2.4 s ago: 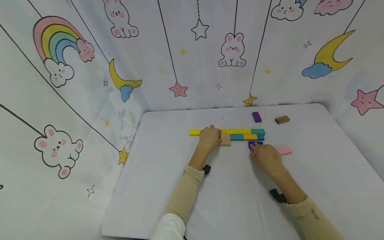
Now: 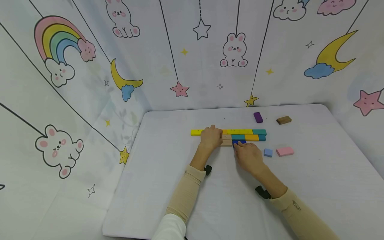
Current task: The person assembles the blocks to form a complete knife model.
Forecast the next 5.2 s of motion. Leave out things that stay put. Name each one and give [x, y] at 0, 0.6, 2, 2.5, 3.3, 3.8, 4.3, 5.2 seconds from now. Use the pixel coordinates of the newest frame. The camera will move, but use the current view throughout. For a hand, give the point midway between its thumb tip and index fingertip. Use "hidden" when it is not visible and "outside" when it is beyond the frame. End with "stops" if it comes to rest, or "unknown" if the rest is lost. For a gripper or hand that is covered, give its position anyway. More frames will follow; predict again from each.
pink block: [285, 151] [285, 151] [285, 151] [285, 151] [285, 150] [285, 150] [282, 147] [271, 145]
right hand: [237, 149] [236, 149] [236, 148] [251, 149] [279, 154] [283, 158] [280, 156] [269, 153]

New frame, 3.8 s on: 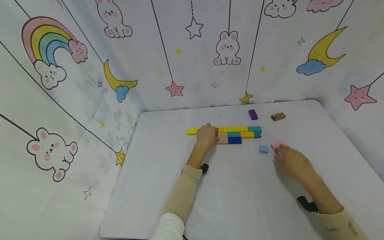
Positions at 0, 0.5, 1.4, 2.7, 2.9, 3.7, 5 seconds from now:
pink block: [279, 146] [276, 143] [265, 141] [253, 141] [252, 141] [247, 140] [248, 140]
right hand: [278, 154] [275, 152] [264, 150] [253, 150] [251, 149] [246, 149] [263, 132]

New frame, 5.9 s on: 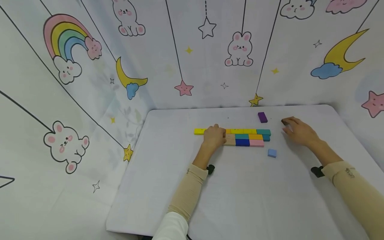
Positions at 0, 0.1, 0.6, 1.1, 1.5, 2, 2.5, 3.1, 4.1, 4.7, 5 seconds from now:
brown wooden block: [289, 121] [289, 121] [289, 122] [290, 122] [290, 123] [291, 126] [292, 129] [293, 134] [293, 140] [293, 144] [293, 146]
right hand: [286, 124] [287, 125] [287, 125] [287, 126] [287, 127] [289, 131] [290, 134] [290, 138] [290, 145] [290, 149] [289, 152]

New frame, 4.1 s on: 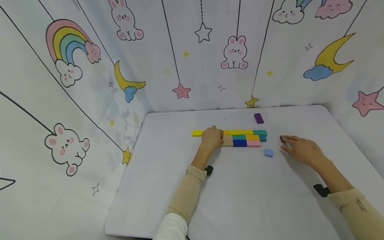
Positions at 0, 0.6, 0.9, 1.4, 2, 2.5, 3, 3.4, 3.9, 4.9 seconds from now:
brown wooden block: [288, 139] [288, 143] [288, 145] [288, 150] [287, 156] [284, 160] [278, 163] [272, 164] [265, 164] [247, 160]
right hand: [285, 144] [286, 148] [285, 151] [285, 156] [285, 162] [282, 167] [276, 170] [269, 171] [262, 171] [243, 167]

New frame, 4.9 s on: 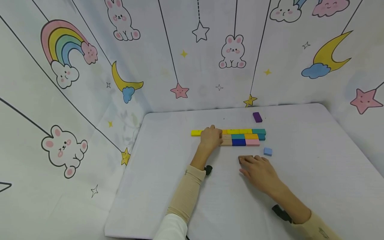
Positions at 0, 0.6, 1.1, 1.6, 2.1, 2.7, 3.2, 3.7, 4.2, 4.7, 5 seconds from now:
brown wooden block: [246, 159] [237, 157] [232, 154] [228, 151] [226, 148] stops
right hand: [242, 167] [233, 164] [228, 160] [224, 158] [222, 155] [222, 155] [221, 154] [222, 154] [225, 152] [227, 149] [226, 148]

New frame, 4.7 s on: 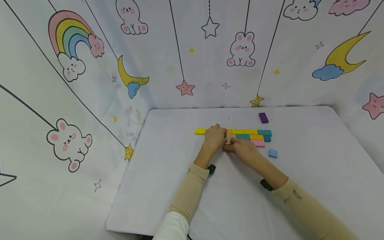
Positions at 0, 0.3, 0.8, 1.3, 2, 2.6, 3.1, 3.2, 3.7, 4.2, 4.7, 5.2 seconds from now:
purple block: [263, 118] [263, 118] [263, 118] [263, 118] [262, 117] [264, 117] [268, 120] [269, 120] [272, 123] [275, 124] [278, 127] [281, 130]
right hand: [232, 149] [231, 149] [231, 149] [243, 137] [261, 122] [265, 122] [267, 125] [267, 126] [267, 130] [269, 131] [273, 134] [275, 136]

